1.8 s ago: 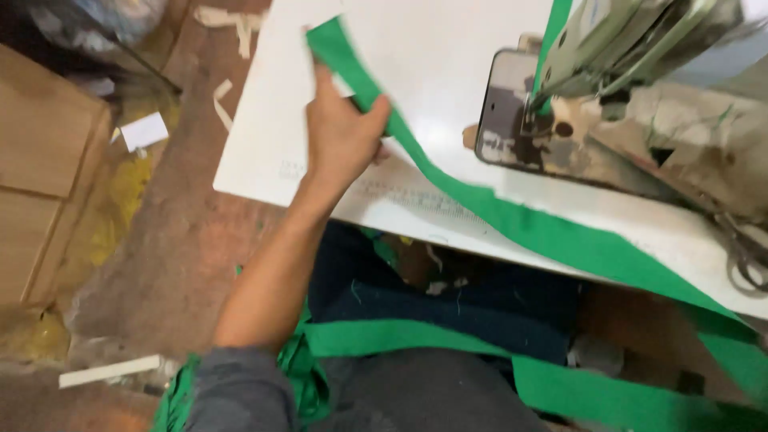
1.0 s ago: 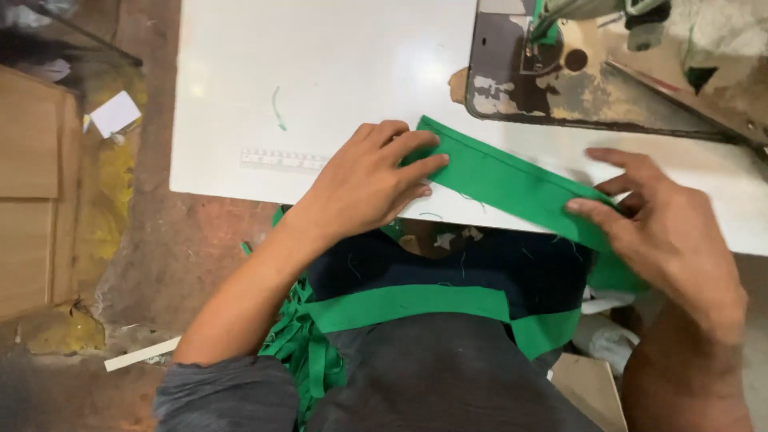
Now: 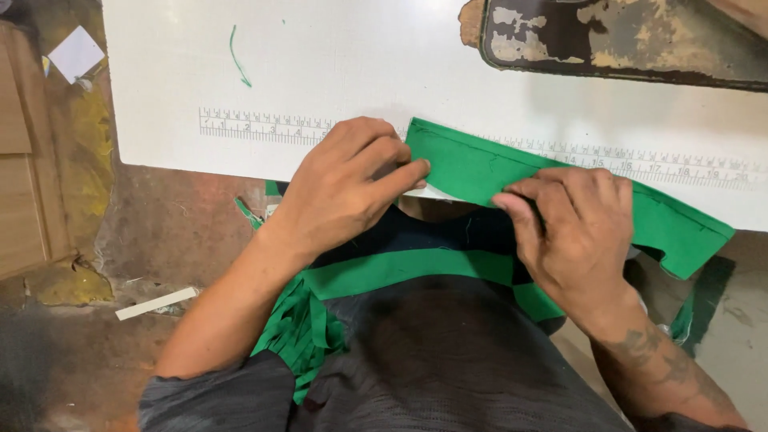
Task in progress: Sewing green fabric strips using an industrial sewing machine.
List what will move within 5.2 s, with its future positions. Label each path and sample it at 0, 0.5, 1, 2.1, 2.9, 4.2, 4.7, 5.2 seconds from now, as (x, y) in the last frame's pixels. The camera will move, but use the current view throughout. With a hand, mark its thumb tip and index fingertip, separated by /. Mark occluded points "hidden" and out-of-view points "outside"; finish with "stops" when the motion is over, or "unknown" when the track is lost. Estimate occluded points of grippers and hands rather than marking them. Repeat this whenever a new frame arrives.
long green fabric strip: (528, 168) (514, 163) (494, 163) (488, 138) (479, 187) (515, 191) (511, 203) (501, 187)
left hand: (425, 170)/(420, 164) (420, 173)/(410, 165) (405, 162)/(407, 118) outside (480, 170)/(471, 128) (503, 210)/(504, 140) (503, 210)/(502, 141) (498, 202)/(502, 143)
right hand: (493, 202)/(515, 187) (490, 204)/(505, 179) (514, 180)/(442, 183) (423, 59)/(411, 11) (506, 236)/(498, 206) (521, 205)/(545, 181) (494, 252)/(509, 250) (507, 191)/(530, 152)

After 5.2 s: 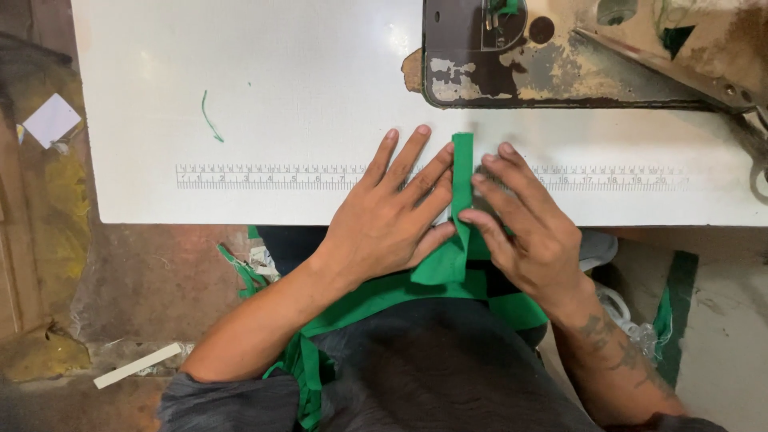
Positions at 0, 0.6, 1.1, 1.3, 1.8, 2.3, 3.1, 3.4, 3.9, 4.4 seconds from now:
long green fabric strip: (461, 210) (462, 204) (462, 198) (468, 189) (495, 149) (493, 148) (495, 184) (495, 174) (491, 175) (492, 198)
left hand: (461, 224)/(456, 171) (466, 226)/(456, 167) (468, 223)/(455, 180) (474, 208)/(465, 154) (500, 122)/(490, 62) (503, 116)/(492, 58) (474, 239)/(465, 208) (478, 244)/(481, 219) (475, 239)/(474, 222) (473, 222)/(491, 180)
right hand: (466, 213)/(479, 177) (461, 206)/(458, 161) (457, 204)/(456, 157) (462, 192)/(463, 135) (497, 104)/(496, 49) (499, 98)/(499, 42) (504, 213)/(537, 161) (497, 227)/(487, 186) (492, 234)/(479, 190) (516, 216)/(520, 169)

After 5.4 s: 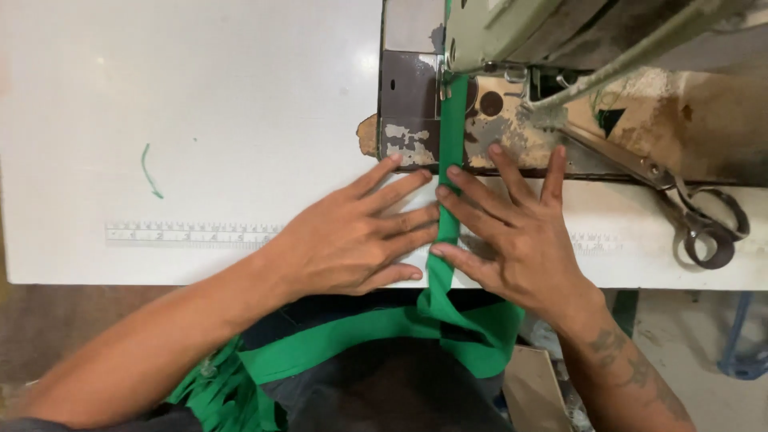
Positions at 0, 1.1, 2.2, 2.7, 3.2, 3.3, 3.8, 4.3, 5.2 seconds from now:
long green fabric strip: (448, 222) (454, 248) (446, 254) (446, 251) (447, 251) (446, 250) (446, 216) (441, 216) (450, 254)
left hand: (427, 282)/(438, 227) (431, 282)/(419, 235) (425, 268)/(445, 233) (425, 274)/(445, 236) (431, 291)/(441, 249) (432, 296)/(431, 258) (423, 243)/(434, 208) (432, 190)/(423, 170) (438, 290)/(439, 275)
right hand: (434, 250)/(440, 188) (457, 312)/(498, 245) (431, 383)/(411, 315) (450, 238)/(448, 186) (445, 253)/(442, 207) (437, 264)/(440, 217) (442, 238)/(445, 171) (417, 275)/(456, 223) (465, 309)/(467, 262)

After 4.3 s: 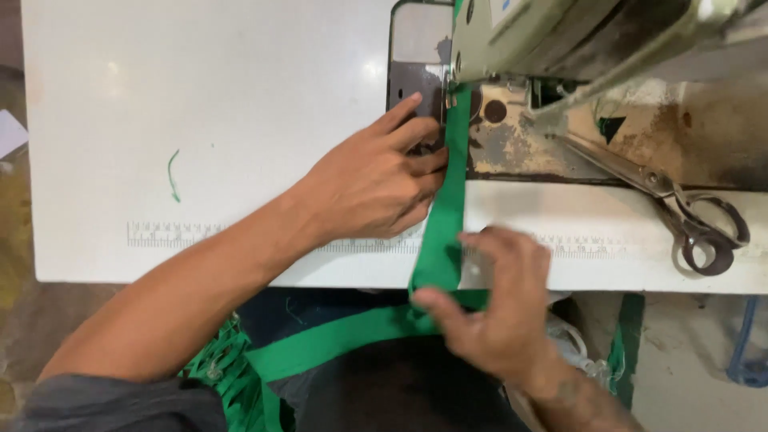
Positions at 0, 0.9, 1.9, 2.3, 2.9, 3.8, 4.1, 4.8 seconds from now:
long green fabric strip: (446, 222) (456, 259) (447, 257) (453, 247) (453, 249) (457, 224) (455, 216) (462, 251)
left hand: (438, 197)/(429, 178) (444, 295)/(445, 280) (432, 259)/(444, 225) (431, 271)/(449, 233) (432, 268)/(446, 236) (437, 256)/(440, 221) (431, 213)/(436, 180) (438, 272)/(425, 239)
right hand: (424, 280)/(461, 229) (471, 313)/(473, 267) (489, 258)/(493, 219) (455, 230)/(453, 178) (451, 233)/(452, 178) (441, 242)/(444, 181) (446, 200)/(448, 145) (463, 282)/(498, 234)

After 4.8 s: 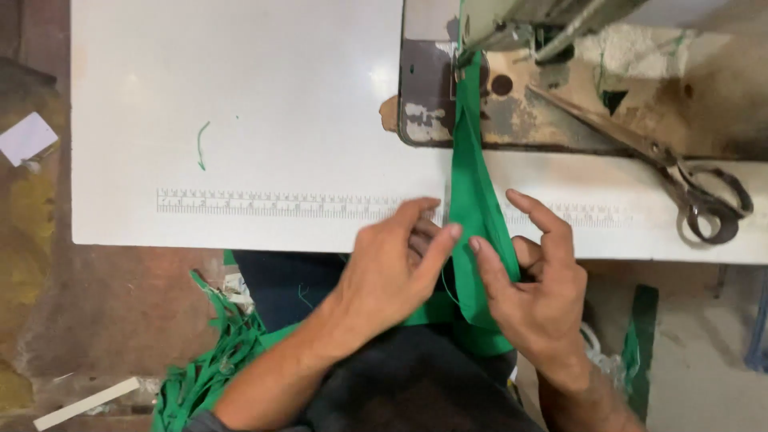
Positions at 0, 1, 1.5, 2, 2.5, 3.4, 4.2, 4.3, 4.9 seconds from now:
long green fabric strip: (475, 210) (467, 208) (462, 222) (463, 212) (464, 169) (477, 222) (468, 207) (468, 211) (467, 213)
left hand: (452, 228)/(439, 202) (449, 254)/(445, 243) (441, 230)/(460, 194) (441, 242)/(456, 198) (443, 187)/(456, 147) (460, 265)/(452, 228) (453, 212)/(448, 190) (457, 197)/(462, 169) (461, 206)/(458, 179)
right hand: (476, 240)/(510, 192) (467, 267)/(456, 212) (493, 268)/(497, 205) (447, 230)/(456, 159) (455, 181)/(459, 115) (474, 252)/(498, 199) (468, 265)/(456, 216) (460, 270)/(451, 221) (466, 189)/(465, 127)

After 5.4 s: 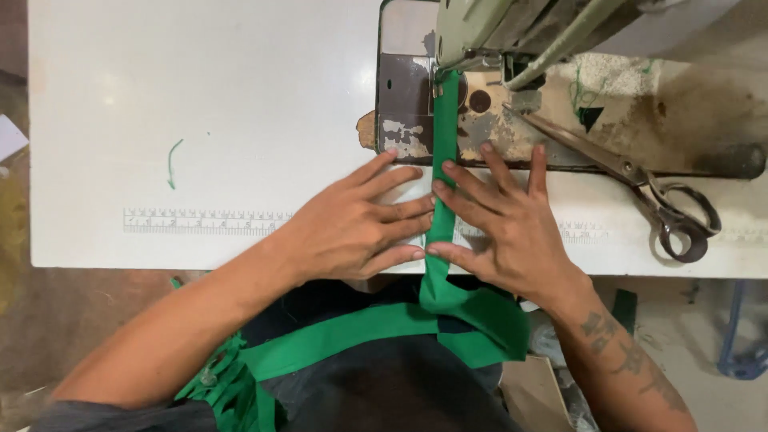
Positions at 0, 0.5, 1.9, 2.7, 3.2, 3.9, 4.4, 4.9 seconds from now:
long green fabric strip: (442, 222) (441, 198) (443, 221) (437, 229) (441, 218) (444, 177) (446, 224) (441, 221)
left hand: (423, 257)/(431, 220) (433, 209)/(422, 172) (420, 259)/(418, 249) (419, 237)/(427, 208) (416, 244)/(435, 209) (416, 177)/(437, 152) (427, 242)/(409, 203) (432, 276)/(434, 267)
right hand: (428, 250)/(434, 182) (441, 199)/(443, 141) (446, 279)/(430, 236) (438, 206)/(437, 147) (435, 226)/(435, 169) (446, 174)/(446, 116) (447, 268)/(481, 223) (449, 282)/(430, 240)

